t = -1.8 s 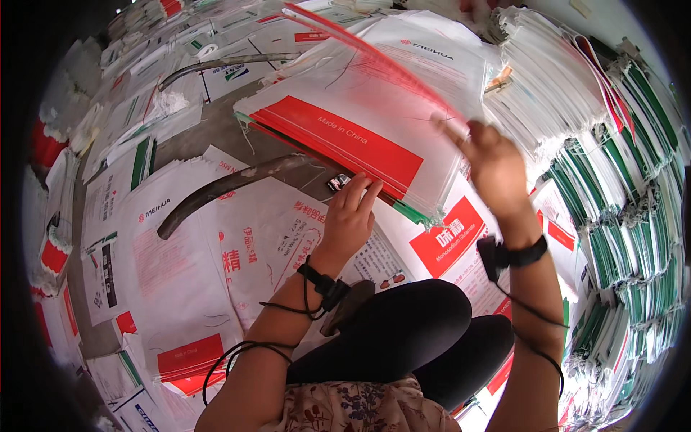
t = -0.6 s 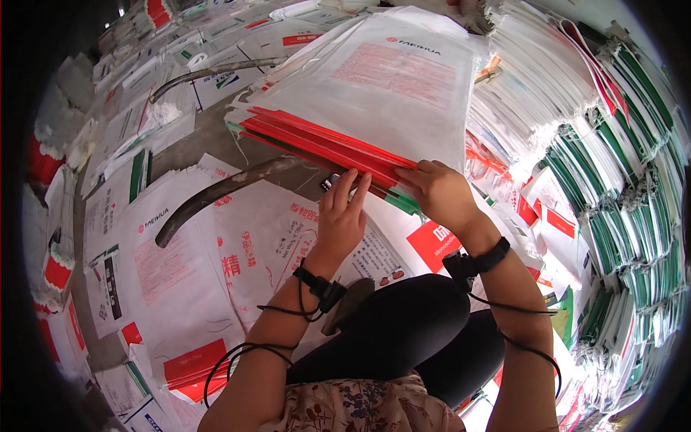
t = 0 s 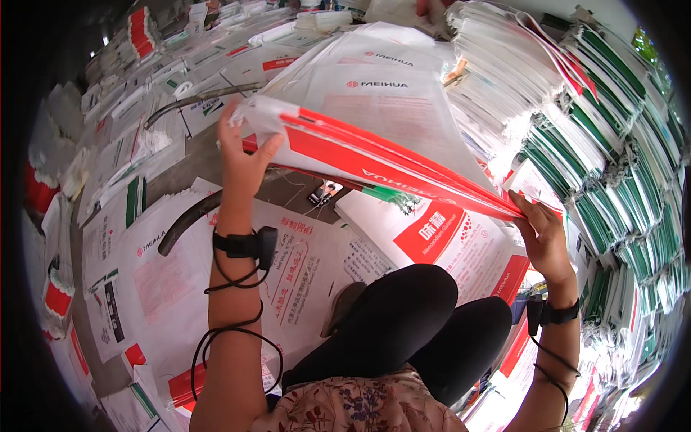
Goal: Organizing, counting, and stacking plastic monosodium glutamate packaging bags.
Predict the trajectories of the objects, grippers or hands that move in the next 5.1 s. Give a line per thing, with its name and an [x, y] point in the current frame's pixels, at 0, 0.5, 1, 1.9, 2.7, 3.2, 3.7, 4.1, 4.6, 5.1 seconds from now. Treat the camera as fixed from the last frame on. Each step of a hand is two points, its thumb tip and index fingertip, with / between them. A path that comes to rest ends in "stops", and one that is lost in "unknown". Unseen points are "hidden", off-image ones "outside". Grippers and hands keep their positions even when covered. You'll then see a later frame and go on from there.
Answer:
first bunch of white and red MSG bags: [373, 135] [557, 151] [561, 290] [495, 300] [491, 265] [479, 257] [489, 245] [457, 257] [447, 250] [445, 248]
left hand: [279, 135]/[247, 114] [414, 162]/[405, 107] [443, 199]/[435, 185] [367, 254]/[365, 240] [480, 192]/[484, 185] [391, 274]/[386, 273] [394, 251]/[408, 273] [389, 248]/[387, 247] [367, 246]/[368, 248] [365, 245]/[365, 250]
right hand: [515, 221]/[510, 193] [623, 221]/[630, 211] unknown

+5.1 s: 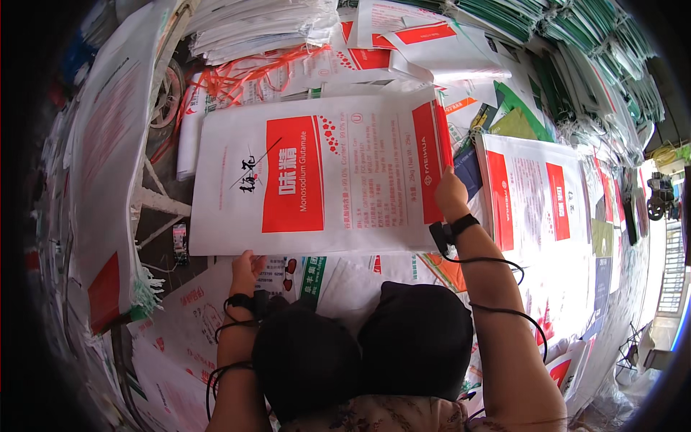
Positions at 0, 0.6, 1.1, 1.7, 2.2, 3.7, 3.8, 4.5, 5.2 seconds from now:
first bunch of white and red MSG bags: [326, 175] [321, 177] [322, 178] [293, 206] stops
second bunch of white and red MSG bags: [108, 157] [108, 157] [108, 157] [108, 157] [108, 176] [112, 171] [109, 172] [128, 174] [347, 31]
left hand: [251, 248]/[258, 249] [247, 246]/[255, 248] [264, 241]/[269, 250] [161, 322]/[157, 312] [149, 313]/[128, 304] [107, 310]/[120, 290] [104, 311]/[118, 291] [104, 340]/[117, 302] [123, 328]/[90, 292]
right hand: [442, 182]/[450, 170] [448, 199]/[456, 180] [453, 209]/[459, 201] [143, 286]/[115, 269] [138, 270]/[131, 254] [161, 252]/[144, 253] [163, 256]/[145, 257] [169, 284]/[126, 278] unknown

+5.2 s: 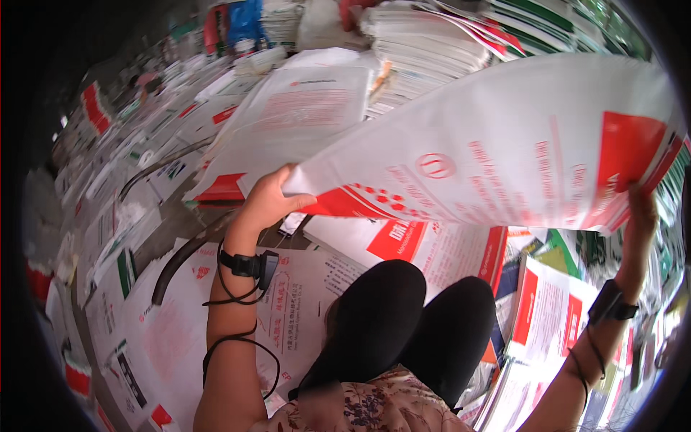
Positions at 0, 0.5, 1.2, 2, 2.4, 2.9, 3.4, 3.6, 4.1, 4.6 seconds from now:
second bunch of white and red MSG bags: [486, 157] [534, 265] [490, 276] [470, 232] [434, 245] [420, 234] [414, 233] [413, 234] [424, 234] [418, 234]
left hand: [310, 199]/[301, 167] [430, 212]/[424, 200] [350, 244]/[346, 229] [407, 178]/[426, 165] [363, 277]/[359, 278] [352, 267]/[353, 273] [347, 253]/[344, 258] [346, 255]/[342, 259] [341, 257]/[341, 245] [357, 258]/[359, 249]
right hand: [632, 186]/[631, 175] [608, 313]/[607, 307] [510, 326]/[509, 321] [509, 284]/[503, 283] [511, 283]/[507, 285] [502, 270]/[499, 269] [493, 285]/[501, 277] [491, 289]/[500, 279] [486, 301]/[494, 292] [497, 298]/[503, 292]

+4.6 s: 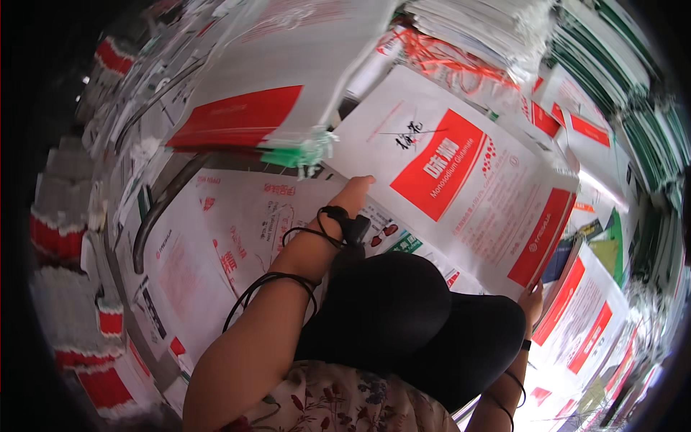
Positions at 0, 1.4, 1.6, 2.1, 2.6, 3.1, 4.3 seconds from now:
second bunch of white and red MSG bags: [453, 178] [214, 240] stops
third bunch of white and red MSG bags: [281, 59] [239, 54] [236, 56] [237, 55] [215, 41] [229, 55] [218, 38]
left hand: [369, 196]/[375, 182] [241, 167]/[230, 139] [241, 169]/[231, 141] [246, 167]/[233, 136] [245, 166]/[232, 144] [242, 168]/[232, 146] [250, 167]/[232, 138]
right hand: [529, 281]/[538, 275] [294, 150]/[292, 125] [291, 145]/[291, 121] [295, 122]/[278, 104] [287, 94]/[244, 92] [276, 137]/[279, 121] [306, 71]/[237, 68]

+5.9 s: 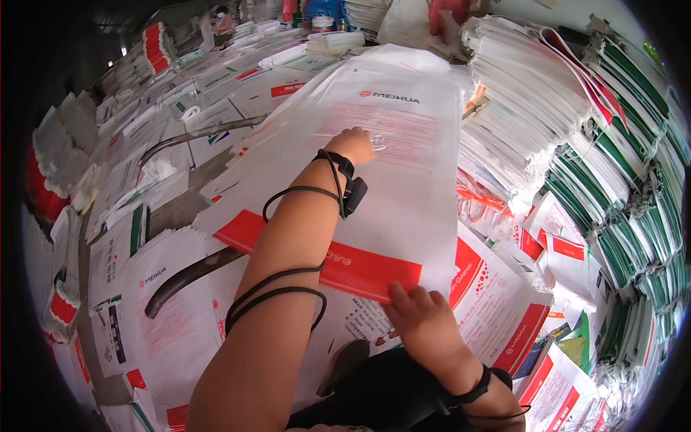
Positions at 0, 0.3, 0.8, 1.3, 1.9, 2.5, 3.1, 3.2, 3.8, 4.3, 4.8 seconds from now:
third bunch of white and red MSG bags: [367, 173] [371, 178] [356, 161] stops
tangled white string: [375, 141] [378, 145] [261, 109] outside outside [154, 404] hidden outside [252, 298] [242, 354] [168, 344]
scissors with blue-wrapped handles: hidden hidden hidden hidden hidden hidden hidden hidden outside [459, 431] [514, 418]
left hand: [372, 152]/[370, 139] [370, 157]/[364, 146] [252, 100]/[269, 94] [258, 130]/[334, 116] [173, 205]/[180, 205] [158, 232]/[161, 236] [195, 269]/[213, 271] [252, 277]/[290, 285] [237, 236]/[249, 226] [180, 286]/[203, 267] [109, 285]/[121, 258]
right hand: [401, 316]/[394, 303] [399, 327]/[389, 314] [401, 325]/[383, 314] [362, 414]/[337, 392] [593, 421]/[578, 418] [621, 359]/[614, 358] outside outside outside outside [517, 416]/[528, 407]

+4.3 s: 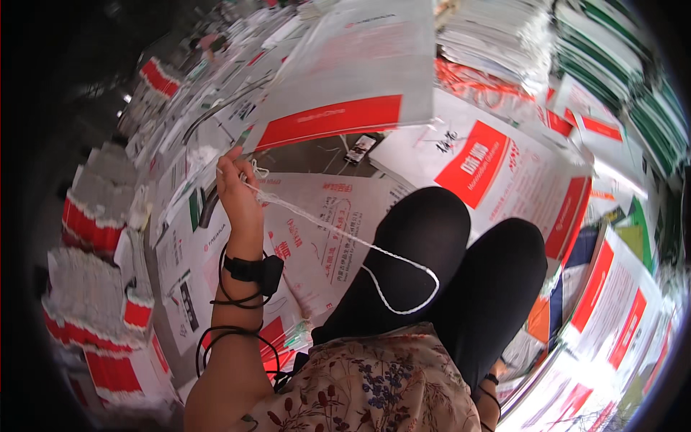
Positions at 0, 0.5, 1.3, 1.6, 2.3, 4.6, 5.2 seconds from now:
tangled white string: [265, 194] [217, 214] [188, 196] [194, 203] [196, 223] hidden hidden
scissors with blue-wrapped handles: [523, 337] [577, 309] [276, 101] [275, 104] [264, 113] hidden hidden
left hand: [220, 157]/[239, 149] [168, 185]/[179, 171] [169, 204]/[179, 177] [176, 208]/[189, 183] [175, 227]/[194, 203] [222, 182]/[228, 178] [325, 205]/[324, 201]
right hand: [495, 348]/[507, 360] [581, 305]/[591, 295] [285, 110]/[279, 94] [282, 110]/[275, 97] [267, 111]/[268, 106] [526, 265]/[528, 260] [545, 235]/[544, 230]

